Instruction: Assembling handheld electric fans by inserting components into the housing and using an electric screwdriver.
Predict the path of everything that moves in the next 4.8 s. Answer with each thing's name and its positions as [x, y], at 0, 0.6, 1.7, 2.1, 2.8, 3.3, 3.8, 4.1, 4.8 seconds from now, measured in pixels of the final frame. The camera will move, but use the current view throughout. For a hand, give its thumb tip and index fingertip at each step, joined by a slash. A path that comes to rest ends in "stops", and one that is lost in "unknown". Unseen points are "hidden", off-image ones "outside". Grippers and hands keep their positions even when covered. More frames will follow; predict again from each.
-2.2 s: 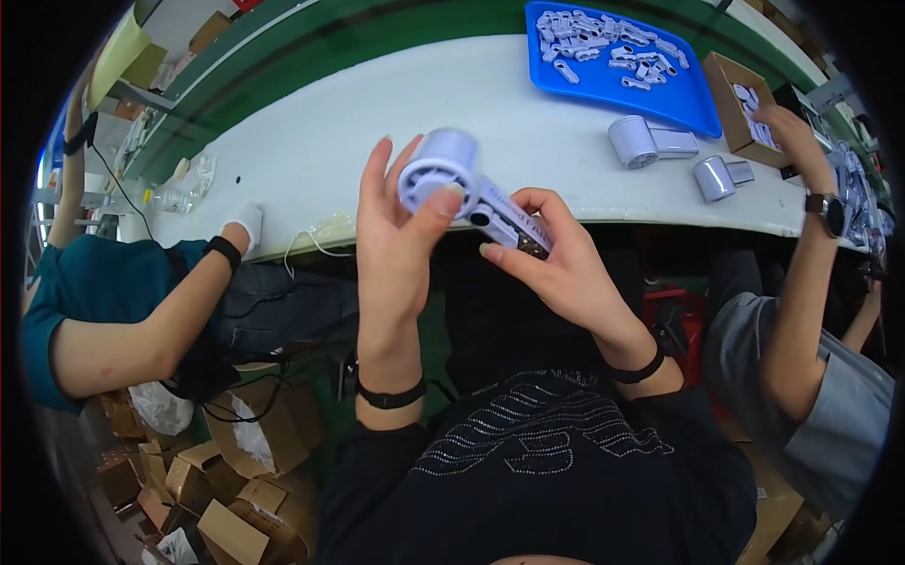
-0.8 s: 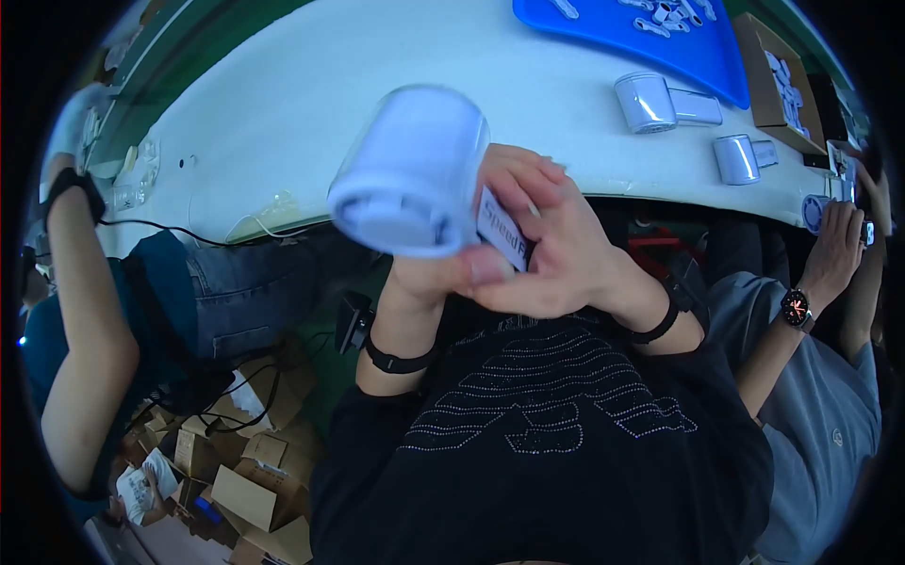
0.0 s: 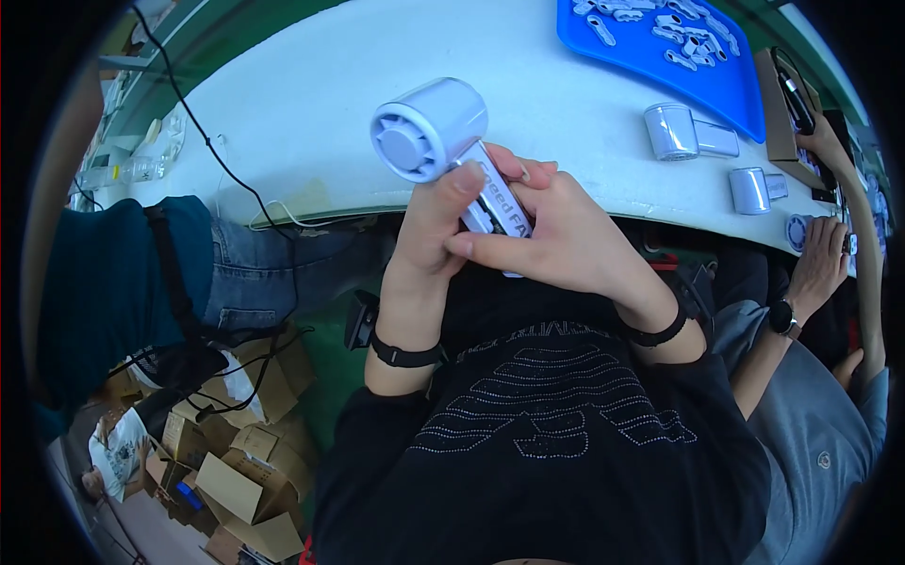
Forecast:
lavender handheld fan: [462, 167] [483, 204] [468, 154] [337, 105] [327, 107] stops
lavender handheld fan: [690, 134] [690, 134] [690, 134] [690, 134] [715, 135] [601, 136] [587, 129] [593, 126] [591, 123]
small lavender button cover: [601, 30] [601, 30] [601, 30] [595, 35] [759, 120] [618, 128] [588, 124] stops
left hand: [451, 175]/[520, 163] [558, 303]/[557, 185] [486, 170]/[480, 128] [345, 86]/[304, 97] [689, 152]/[670, 105] [559, 170]/[567, 136] [580, 138]/[580, 117] [576, 138]/[578, 119] [569, 150]/[581, 132]
right hand: [467, 253]/[488, 226] [498, 286]/[499, 229] [493, 224]/[498, 207] [598, 27]/[613, 20] [755, 128]/[754, 112] [630, 147]/[626, 122] [606, 141]/[599, 119] [607, 142]/[601, 123] [611, 144]/[601, 128]

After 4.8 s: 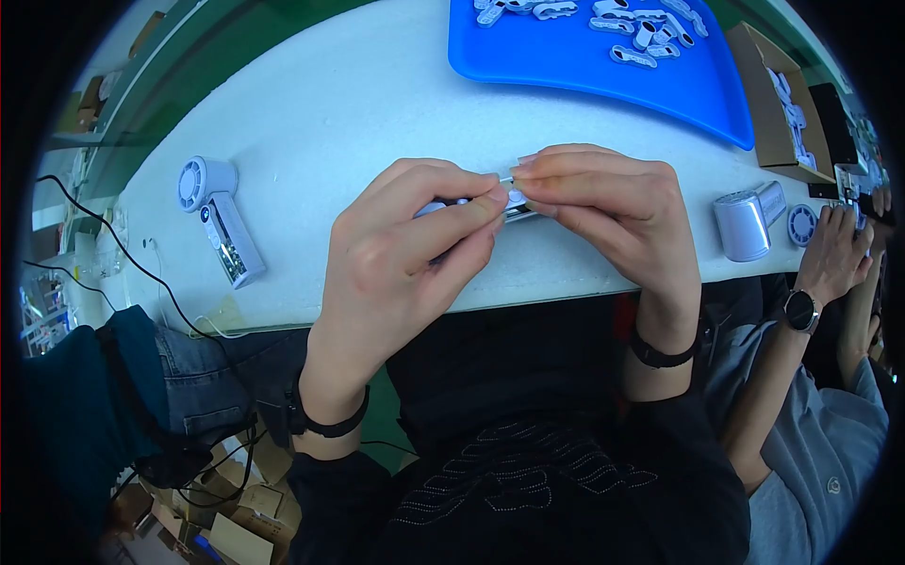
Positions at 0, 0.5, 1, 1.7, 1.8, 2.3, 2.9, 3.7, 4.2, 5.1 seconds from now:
lavender handheld fan: [484, 208] [482, 215] [485, 220] [482, 208] [484, 208] [470, 281] [408, 319] [289, 200] [293, 194] [293, 194]
lavender handheld fan: [749, 220] [749, 220] [749, 220] [749, 220] [749, 220] [749, 220] [749, 220] [749, 220] [764, 220] [520, 227]
small lavender button cover: [509, 194] [510, 199] [507, 204] [507, 199] [508, 198] [518, 275] hidden hidden [294, 205] [294, 205]
small lavender button cover: [633, 56] [633, 56] [633, 56] [633, 56] [633, 56] [633, 56] [633, 56] [735, 220] [764, 340] [536, 190]
left hand: [484, 225]/[496, 199] [485, 231]/[507, 205] [487, 227]/[494, 188] [481, 230]/[488, 193] [482, 230]/[491, 193] [477, 312]/[482, 293] [469, 370]/[476, 252] [302, 165]/[283, 230] [754, 235]/[741, 183] [515, 208]/[519, 158]
right hand: [545, 202]/[526, 184] [554, 211]/[536, 191] [550, 213]/[531, 189] [542, 229]/[528, 202] [540, 226]/[527, 198] [511, 335]/[508, 242] [438, 383]/[438, 328] [623, 44]/[619, 40] [757, 349]/[795, 337] [588, 211]/[573, 186]

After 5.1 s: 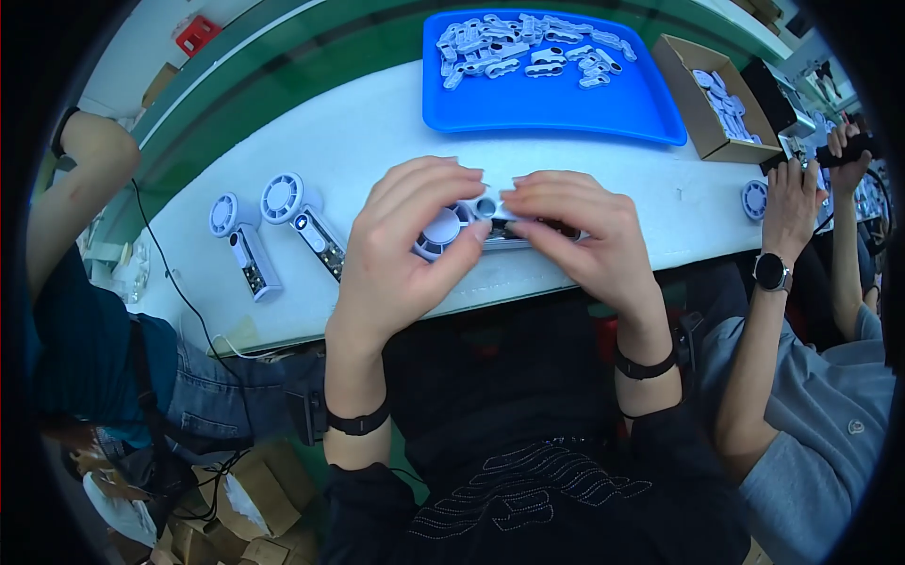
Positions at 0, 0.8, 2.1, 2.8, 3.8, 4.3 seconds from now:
lavender handheld fan: [478, 230] [487, 242] [487, 238] [485, 240] [493, 235] [367, 217]
small lavender button cover: [493, 208] [505, 230] [506, 231] [503, 233] [522, 240] hidden
left hand: [472, 217]/[469, 178] [480, 245]/[491, 223] [483, 258]/[497, 232] [483, 253]/[489, 217] [481, 261]/[497, 226] [358, 272]/[375, 187]
right hand: [535, 216]/[517, 196] [526, 243]/[516, 224] [528, 248]/[516, 231] [527, 246]/[512, 225] [521, 269]/[517, 214] [374, 300]/[399, 262]

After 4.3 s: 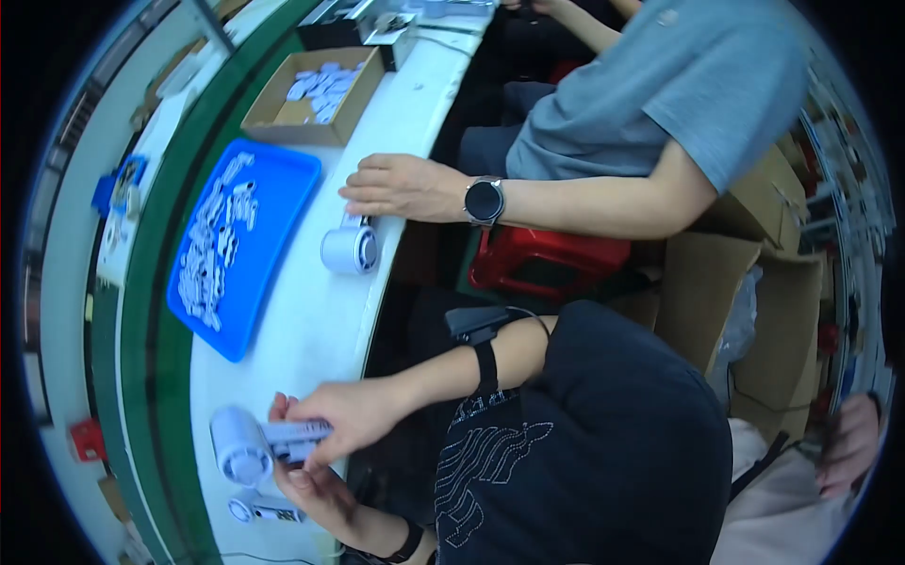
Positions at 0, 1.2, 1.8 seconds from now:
lavender handheld fan: [264, 444] [276, 455] [255, 387]
left hand: [285, 468]/[255, 424] [287, 465]/[284, 417] [335, 460]/[327, 450]
right hand: [311, 465]/[304, 435] [321, 477]/[322, 451] [288, 419]/[274, 385]

